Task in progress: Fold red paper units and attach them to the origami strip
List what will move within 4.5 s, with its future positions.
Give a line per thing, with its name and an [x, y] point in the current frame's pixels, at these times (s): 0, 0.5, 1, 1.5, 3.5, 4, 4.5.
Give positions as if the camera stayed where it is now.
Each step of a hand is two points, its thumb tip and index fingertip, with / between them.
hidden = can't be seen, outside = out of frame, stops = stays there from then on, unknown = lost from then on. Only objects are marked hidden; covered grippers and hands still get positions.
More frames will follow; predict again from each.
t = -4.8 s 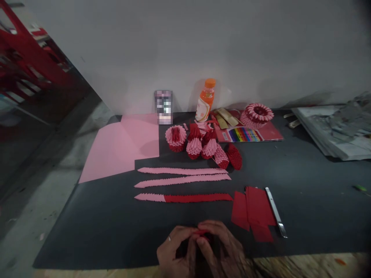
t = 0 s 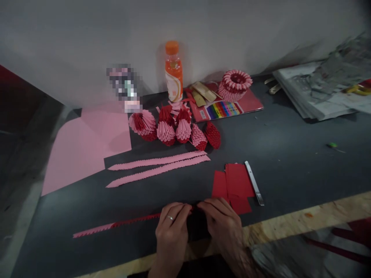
pink and red origami strip: [134, 219] [133, 220] [137, 221] [139, 223] [152, 191] stops
folded red paper unit: [198, 205] [197, 206] [196, 210] [196, 215] hidden hidden hidden
red paper piece: [238, 180] [238, 180] [238, 180] [238, 180] [188, 234] [184, 224] [187, 219]
left hand: [182, 209]/[193, 206] [182, 209]/[192, 206] [184, 213]/[192, 208] [184, 218]/[197, 210] unknown
right hand: [209, 204]/[196, 206] [211, 209]/[196, 206] [201, 205]/[194, 206] [199, 215]/[196, 215] [208, 226]/[196, 229] [192, 225]/[193, 227] [194, 220]/[200, 206]

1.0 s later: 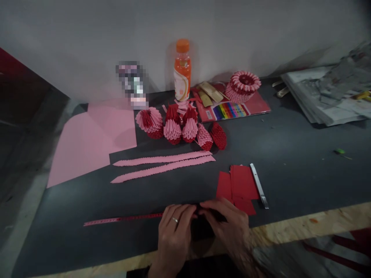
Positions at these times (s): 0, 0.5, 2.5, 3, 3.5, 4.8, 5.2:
pink and red origami strip: [141, 217] [143, 219] [157, 187] stops
red paper piece: [243, 182] [243, 182] [192, 232] [188, 222] [191, 217] [164, 218] [188, 222]
right hand: [205, 205]/[199, 205] [204, 214]/[200, 214] [213, 226]/[201, 228] [197, 224]/[198, 226] [199, 218]/[205, 205] [212, 210]/[221, 191] [187, 221]/[191, 231]

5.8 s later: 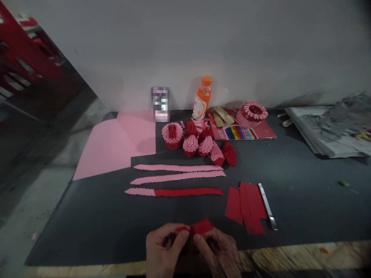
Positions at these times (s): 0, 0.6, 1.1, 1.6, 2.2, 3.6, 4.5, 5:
red paper piece: [196, 229] [194, 225] [195, 228] [198, 229] [195, 222] [195, 245] [189, 226] [189, 225]
left hand: [187, 226]/[189, 231] [186, 221]/[179, 214] unknown
right hand: [192, 235]/[194, 248] [192, 234]/[193, 240] [192, 234]/[192, 238] [206, 234]/[202, 239] [193, 227]/[197, 220] [211, 240]/[200, 224] [197, 227]/[195, 226] [205, 246]/[199, 229]

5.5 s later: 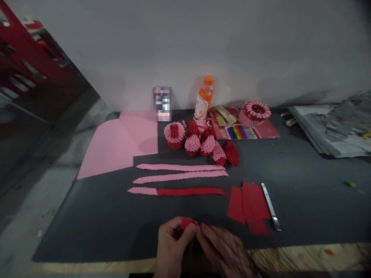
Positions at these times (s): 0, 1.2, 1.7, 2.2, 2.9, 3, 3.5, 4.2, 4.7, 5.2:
red paper piece: [190, 224] [194, 226] [193, 229] [194, 226] [189, 230] [191, 232] [194, 231] [198, 233] [199, 239] [198, 236]
left hand: [196, 221]/[196, 231] [197, 227]/[199, 230] [195, 226]/[200, 233] [196, 229]/[198, 233] [195, 233]/[194, 228] [194, 231]/[192, 224] [194, 232]/[196, 230] [197, 230]/[201, 233] [197, 237]/[200, 242] [198, 235]/[199, 241]
right hand: [210, 257]/[196, 234] [200, 225]/[200, 224] [201, 226]/[199, 230] [201, 229]/[199, 228] [209, 245]/[200, 233] [201, 238]/[198, 231] [201, 237]/[200, 241] [211, 249]/[199, 238] [217, 269]/[196, 248] [205, 246]/[197, 235]

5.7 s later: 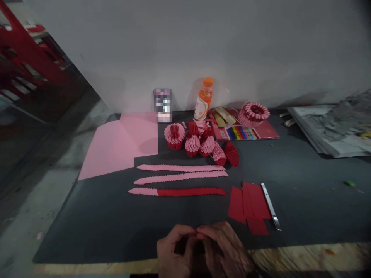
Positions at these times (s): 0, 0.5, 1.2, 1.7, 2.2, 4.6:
left hand: [197, 229]/[195, 235] [198, 229]/[197, 232] [191, 231]/[194, 231] [195, 232]/[193, 225] [194, 231]/[195, 227] [199, 232]/[198, 225]
right hand: [202, 233]/[198, 232] [200, 227]/[198, 227] [206, 252]/[194, 238] [216, 245]/[200, 239] [217, 248]/[203, 241] [211, 258]/[197, 228]

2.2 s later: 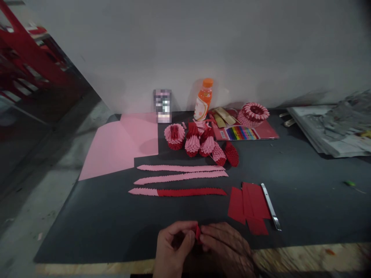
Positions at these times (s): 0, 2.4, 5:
pink and red origami strip: [177, 193] [177, 193] [168, 204]
red paper piece: [198, 232] [195, 226] [226, 223]
left hand: [193, 231]/[195, 227] [198, 232]/[198, 225] [206, 218]/[214, 220]
right hand: [216, 248]/[202, 241] [211, 258]/[197, 227] [230, 224]/[227, 222]

